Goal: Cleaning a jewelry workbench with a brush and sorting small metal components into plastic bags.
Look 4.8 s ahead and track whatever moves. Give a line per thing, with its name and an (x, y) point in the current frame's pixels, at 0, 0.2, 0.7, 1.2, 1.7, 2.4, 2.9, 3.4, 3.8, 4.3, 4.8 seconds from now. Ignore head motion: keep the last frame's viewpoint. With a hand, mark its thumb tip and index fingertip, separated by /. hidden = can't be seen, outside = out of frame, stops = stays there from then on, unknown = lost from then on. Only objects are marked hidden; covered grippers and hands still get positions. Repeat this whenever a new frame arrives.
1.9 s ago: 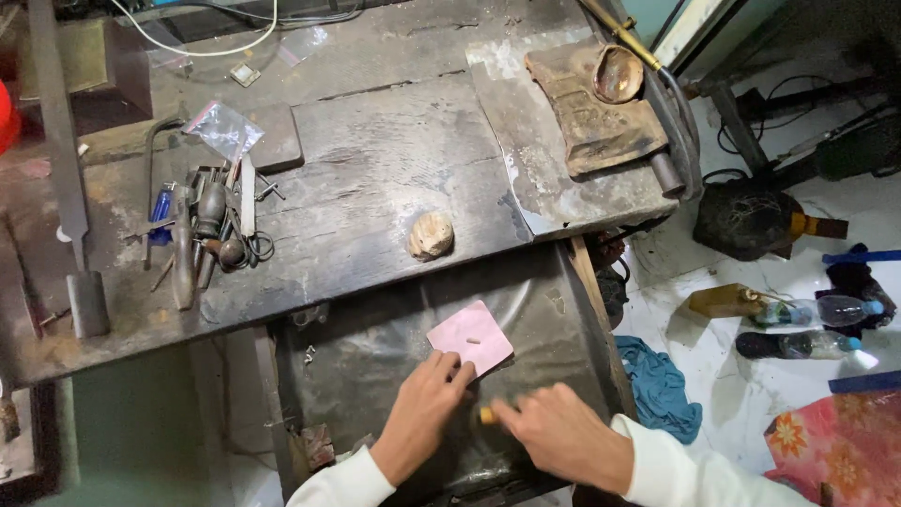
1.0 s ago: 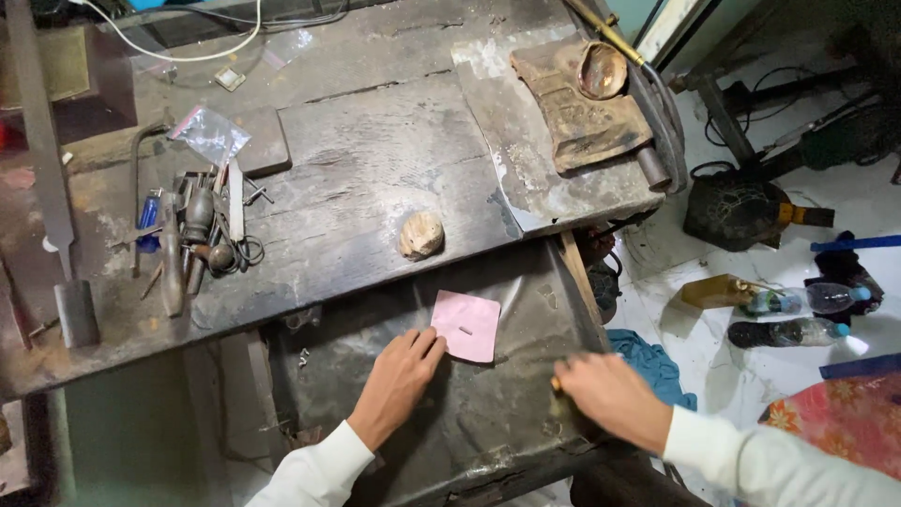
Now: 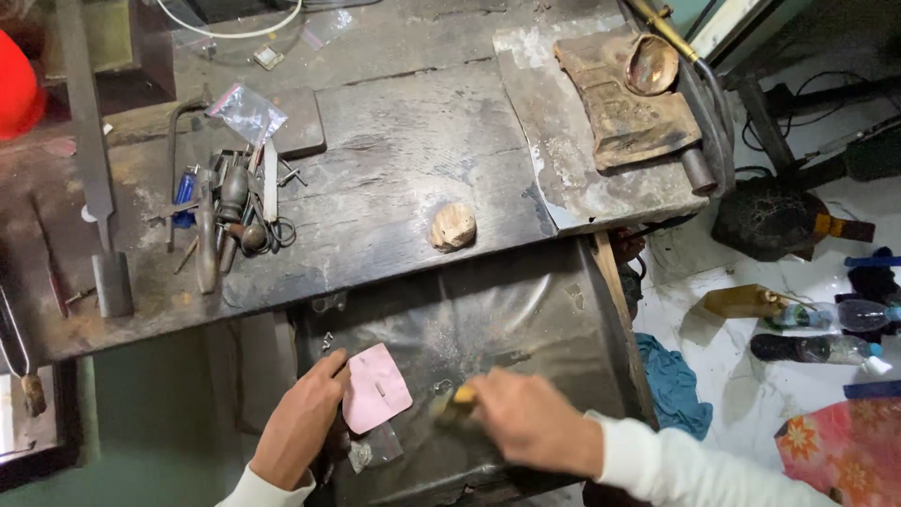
yellow-handled brush: (455, 404) (452, 353) (455, 322) (490, 301) (504, 284) (542, 292) (553, 316) (536, 392) (515, 394) (435, 392) hidden
left hand: (333, 395)/(343, 384) (323, 390)/(343, 373) (361, 391)/(363, 370) (358, 387)/(359, 362) (361, 387)/(360, 366) (364, 390)/(362, 369) (348, 391)/(363, 369) (361, 386)/(364, 367) stops
right hand: (494, 403)/(473, 383) (469, 358)/(462, 346) (450, 323)/(445, 309) (505, 303)/(499, 274) (527, 288)/(511, 278) (556, 321)/(555, 300) (553, 346)/(552, 311) (563, 379)/(541, 388) (538, 413)/(517, 408) (453, 393)/(448, 366) (516, 275)/(524, 280)

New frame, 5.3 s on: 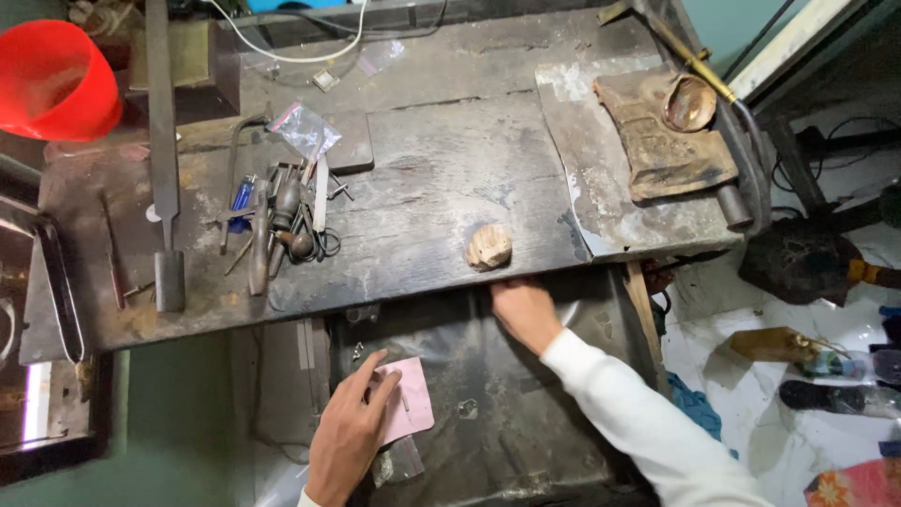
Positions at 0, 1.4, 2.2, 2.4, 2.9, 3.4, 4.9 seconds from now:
pink paper square: (404, 400) (409, 395) (405, 398) (405, 399) (406, 398) (407, 399) (454, 320)
yellow-handled brush: hidden (578, 292) (592, 297) (535, 338) (511, 333) (485, 340) (538, 310)
left hand: (394, 393)/(395, 375) (392, 395)/(393, 373) (392, 395)/(393, 377) (393, 396)/(393, 376) (391, 394)/(392, 374) (392, 394)/(392, 372) (484, 343)/(461, 295)
right hand: (502, 299)/(500, 291) (567, 308)/(564, 292) (586, 314)/(593, 293) (545, 357)/(541, 325) (554, 333)/(515, 324) (500, 358)/(483, 314) (526, 321)/(531, 296)

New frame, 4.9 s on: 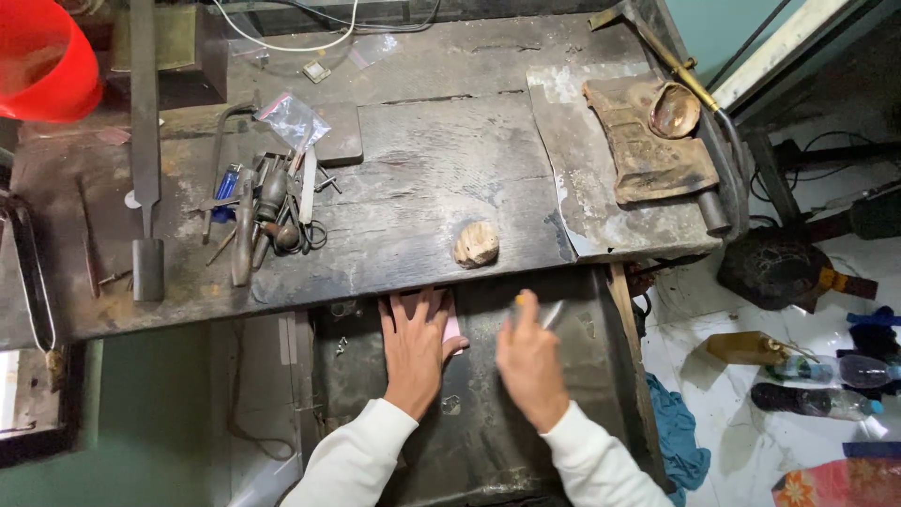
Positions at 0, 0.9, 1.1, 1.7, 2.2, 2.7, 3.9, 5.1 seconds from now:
pink paper square: (438, 317) (444, 329) (447, 333) (429, 346) (407, 349) (416, 361) (409, 370) (398, 379)
yellow-handled brush: (521, 308) (470, 313) (478, 304) (455, 319) (446, 338) (451, 345) (436, 356) (511, 308)
left hand: (467, 340)/(445, 292) (464, 349)/(442, 312) (465, 355)/(440, 315) (462, 365)/(429, 307) (460, 376)/(425, 318) (454, 383)/(420, 323) (430, 380)/(411, 338) (385, 389)/(357, 352)
right hand: (509, 319)/(515, 295) (466, 318)/(468, 301) (471, 314)/(476, 304) (462, 330)/(455, 308) (474, 338)/(458, 323) (459, 349)/(464, 348) (449, 361)/(456, 359) (432, 395)/(439, 375)

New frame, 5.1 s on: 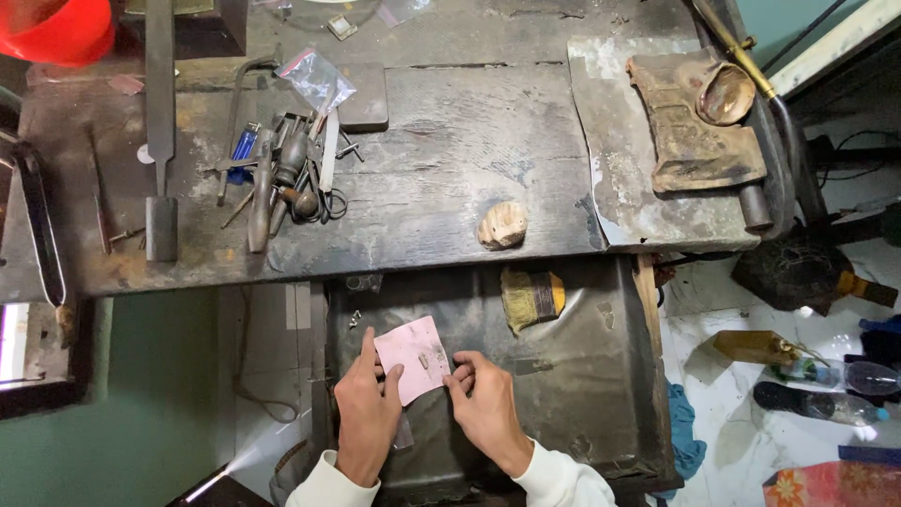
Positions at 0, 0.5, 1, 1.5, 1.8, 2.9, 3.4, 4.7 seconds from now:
pink paper square: (412, 359) (435, 353) (460, 363) (488, 344) (494, 340) (511, 329) (511, 326) (466, 327)
small clear plastic bag: (401, 434) (401, 434) (401, 434) (403, 426) (411, 407) (447, 323) (459, 317) (442, 318)
left hand: (399, 368)/(372, 328) (410, 356)/(402, 336) (428, 366)/(434, 356) (401, 416)/(406, 391) (396, 445)/(409, 405) (484, 326)/(437, 330) (469, 330)/(459, 306) (445, 336)/(444, 301)
right hand: (446, 377)/(454, 357) (460, 350)/(461, 333) (482, 356)/(474, 341) (513, 347)/(510, 334) (518, 346)/(516, 330) (536, 331)/(531, 317) (538, 330)/(533, 315) (487, 316)/(482, 320)

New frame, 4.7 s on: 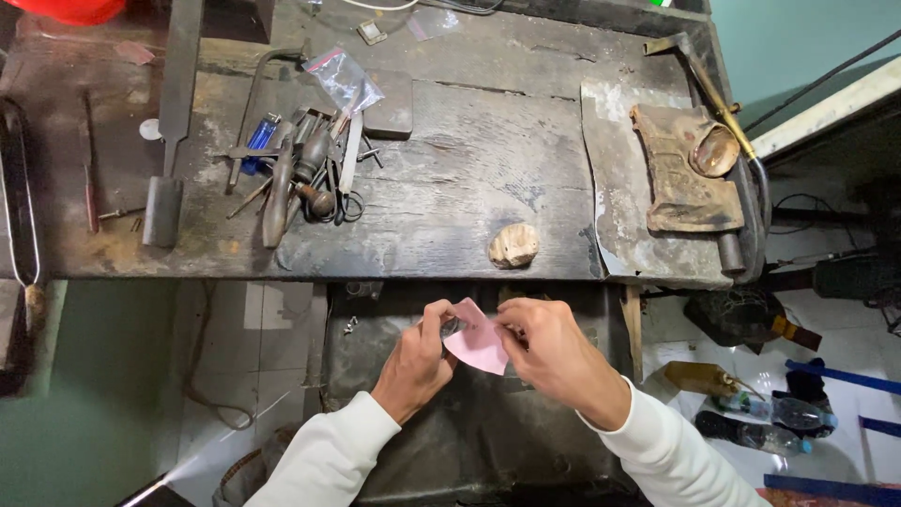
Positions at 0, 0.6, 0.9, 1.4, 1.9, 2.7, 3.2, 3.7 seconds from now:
pink paper square: (477, 338) (479, 334) (480, 336) (486, 347) (485, 327) (488, 330) (495, 329) (495, 329)
left hand: (449, 346)/(456, 311) (451, 346)/(451, 313) (450, 345)/(452, 311) (451, 346)/(452, 311) (445, 329)/(433, 295) (464, 336)/(447, 335) (494, 380)/(489, 361) (489, 346)/(515, 365)
right hand: (501, 329)/(495, 332) (505, 328)/(511, 336) (498, 329)/(495, 327) (493, 323)/(493, 315) (520, 334)/(531, 309) (506, 338)/(494, 325) (489, 355)/(483, 363) (510, 380)/(499, 346)

